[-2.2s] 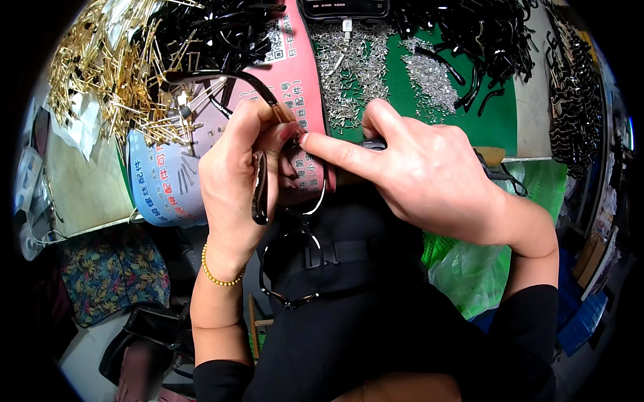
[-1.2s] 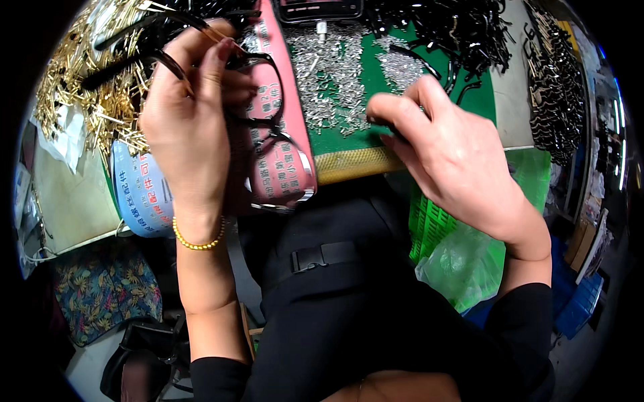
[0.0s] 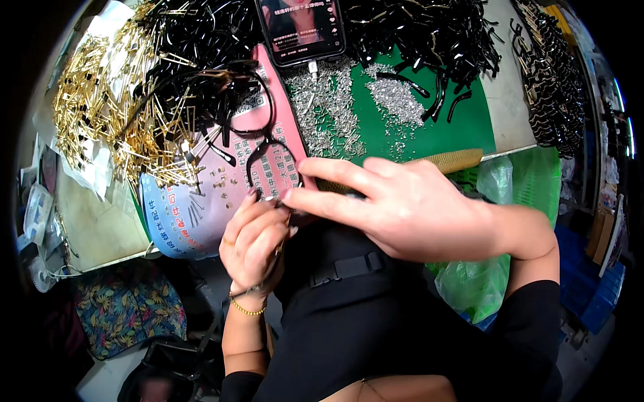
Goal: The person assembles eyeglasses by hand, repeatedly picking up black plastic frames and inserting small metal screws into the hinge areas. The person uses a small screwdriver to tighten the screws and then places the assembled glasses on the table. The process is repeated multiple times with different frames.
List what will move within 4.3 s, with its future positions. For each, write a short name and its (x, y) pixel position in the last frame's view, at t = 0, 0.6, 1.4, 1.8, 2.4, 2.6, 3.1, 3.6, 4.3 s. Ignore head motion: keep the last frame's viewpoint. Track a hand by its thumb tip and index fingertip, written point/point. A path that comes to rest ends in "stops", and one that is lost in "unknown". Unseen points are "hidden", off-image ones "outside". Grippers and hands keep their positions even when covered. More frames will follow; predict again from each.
black eyeglass frame: (266, 137) (272, 130) (268, 132) (277, 138) (103, 239) (106, 225) stops
black electric screwdriver: (413, 191) (410, 185) (414, 180) (403, 183) (466, 135) (448, 104) (492, 135) (433, 207) (425, 237)
black and gold temple arm: (176, 80) (167, 61) (157, 73) (191, 61) hidden hidden hidden hidden hidden
black and gold temple arm: (270, 269) (238, 271) (257, 281) (247, 284) (84, 222) stops
black and gold temple arm: hidden hidden hidden hidden hidden hidden hidden (357, 204) (373, 240)
left hand: (292, 222)/(285, 224) (290, 216)/(274, 213) (285, 214)/(281, 205) (283, 219)/(274, 219) (141, 209)/(116, 180) (367, 247)/(344, 185) (204, 152)/(196, 143) (333, 223)/(334, 209) (353, 245)/(362, 236)
right hand: (371, 217)/(307, 190) (366, 203)/(312, 187) (358, 201)/(309, 188) (345, 195)/(318, 177) (448, 126)/(447, 113) (422, 85)/(418, 66) (459, 125)/(454, 110) (394, 219)/(375, 193) (403, 249)/(408, 231)

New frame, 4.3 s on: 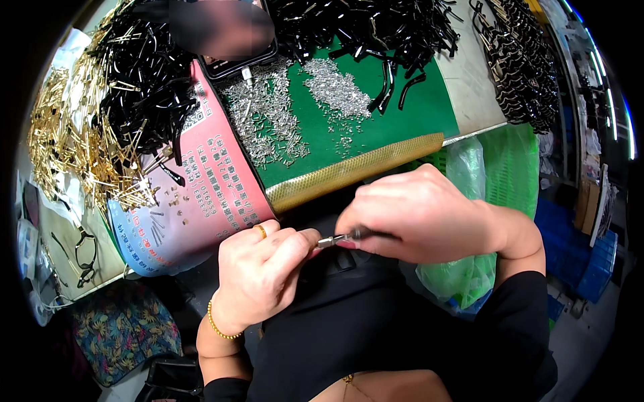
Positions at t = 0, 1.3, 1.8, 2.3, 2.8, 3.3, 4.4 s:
black electric screwdriver: (377, 234) (426, 161) (393, 198) (269, 167) (238, 137) (361, 193) (426, 162)
black and gold temple arm: (324, 242) (298, 121) (300, 130) (126, 208) (147, 175) (174, 250) (279, 233)
black and gold temple arm: hidden hidden hidden hidden hidden (250, 191) (323, 131)
left hand: (308, 249)/(314, 239) (306, 173)/(307, 151) (301, 184)/(299, 161) (144, 209)/(138, 183) (149, 170)/(144, 162) (250, 190)/(236, 180) (326, 176)/(322, 162)
right hand: (355, 249)/(358, 230) (388, 154)/(354, 131) (348, 186)/(320, 156) (270, 175)/(252, 150) (229, 150)/(233, 131) (322, 223)/(303, 201) (394, 152)/(365, 127)

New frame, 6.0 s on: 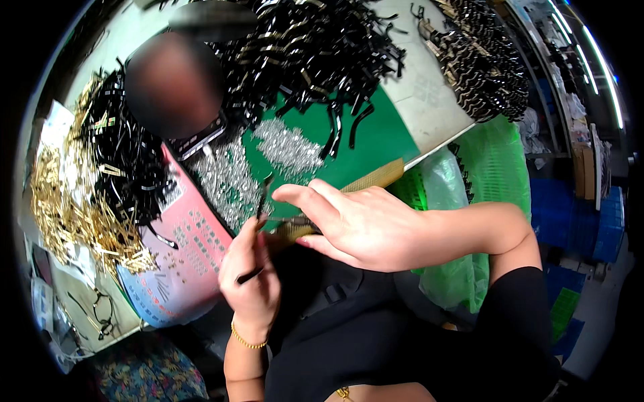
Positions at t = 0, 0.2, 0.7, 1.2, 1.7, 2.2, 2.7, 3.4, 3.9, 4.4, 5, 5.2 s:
black eyeglass frame: hidden hidden (269, 294) (230, 269) (225, 263) (234, 299) (242, 299) (244, 298) (206, 240) (206, 240) (185, 221) (188, 222)
black electric screwdriver: (327, 225) (359, 53) (296, 249) (370, 204) (358, 202) (314, 225) (311, 222) (301, 212) (364, 204) (360, 208) (325, 227) (318, 225)
black and gold temple arm: (251, 274) (160, 294) (160, 358) (184, 269) (142, 253) (162, 244) (181, 235) (185, 234) (106, 277) (163, 303) (208, 321) (201, 327)
black and gold temple arm: (263, 201) (135, 234) (113, 317) (179, 191) (121, 228) (160, 224) (188, 225) (174, 208) (113, 188) (113, 188) (95, 198) (91, 192)
left hand: (251, 238)/(244, 218) (174, 253)/(172, 232) (157, 294)/(142, 267) (194, 235)/(190, 215) (161, 231)/(159, 214) (199, 242)/(198, 232) (209, 244)/(207, 236) (210, 241)/(205, 227) (119, 249)/(111, 221) (178, 285)/(167, 280) (241, 283)/(224, 288) (236, 284)/(220, 291)
right hand: (312, 229)/(297, 186) (338, 68)/(345, 44) (278, 243)/(268, 233) (324, 216)/(288, 203) (326, 213)/(275, 202) (293, 244)/(237, 248) (282, 243)/(231, 241) (261, 240)/(232, 221) (330, 215)/(284, 210) (323, 217)/(274, 211) (290, 252)/(234, 256) (289, 253)/(236, 259)

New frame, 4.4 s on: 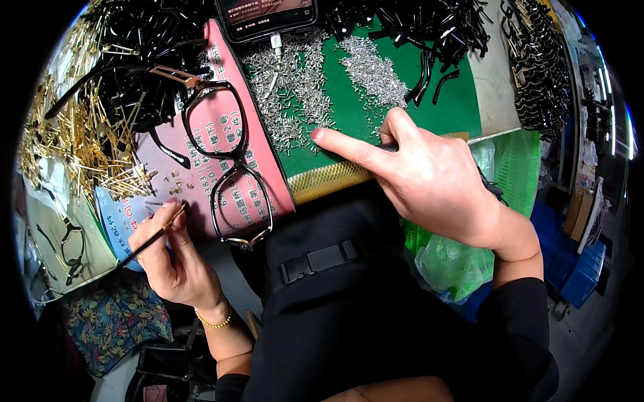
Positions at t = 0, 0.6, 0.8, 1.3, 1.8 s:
black eyeglass frame: (235, 161) (213, 127) stops
black electric screwdriver: (438, 166) (403, 175) (394, 171) (401, 167) (404, 164)
black and gold temple arm: (151, 241) (213, 271) (203, 280) (211, 274) (232, 270)
black and gold temple arm: (116, 66) (86, 73) (84, 64) (113, 62) (83, 81)
left hand: (175, 218)/(161, 209) (264, 224)/(244, 228) (258, 224)/(237, 232) (258, 224)/(245, 216) (241, 213)/(233, 212)
right hand: (386, 163)/(335, 140) (341, 195)/(273, 187) (339, 196)/(273, 191) (343, 198)/(276, 195) (336, 195)/(271, 192)

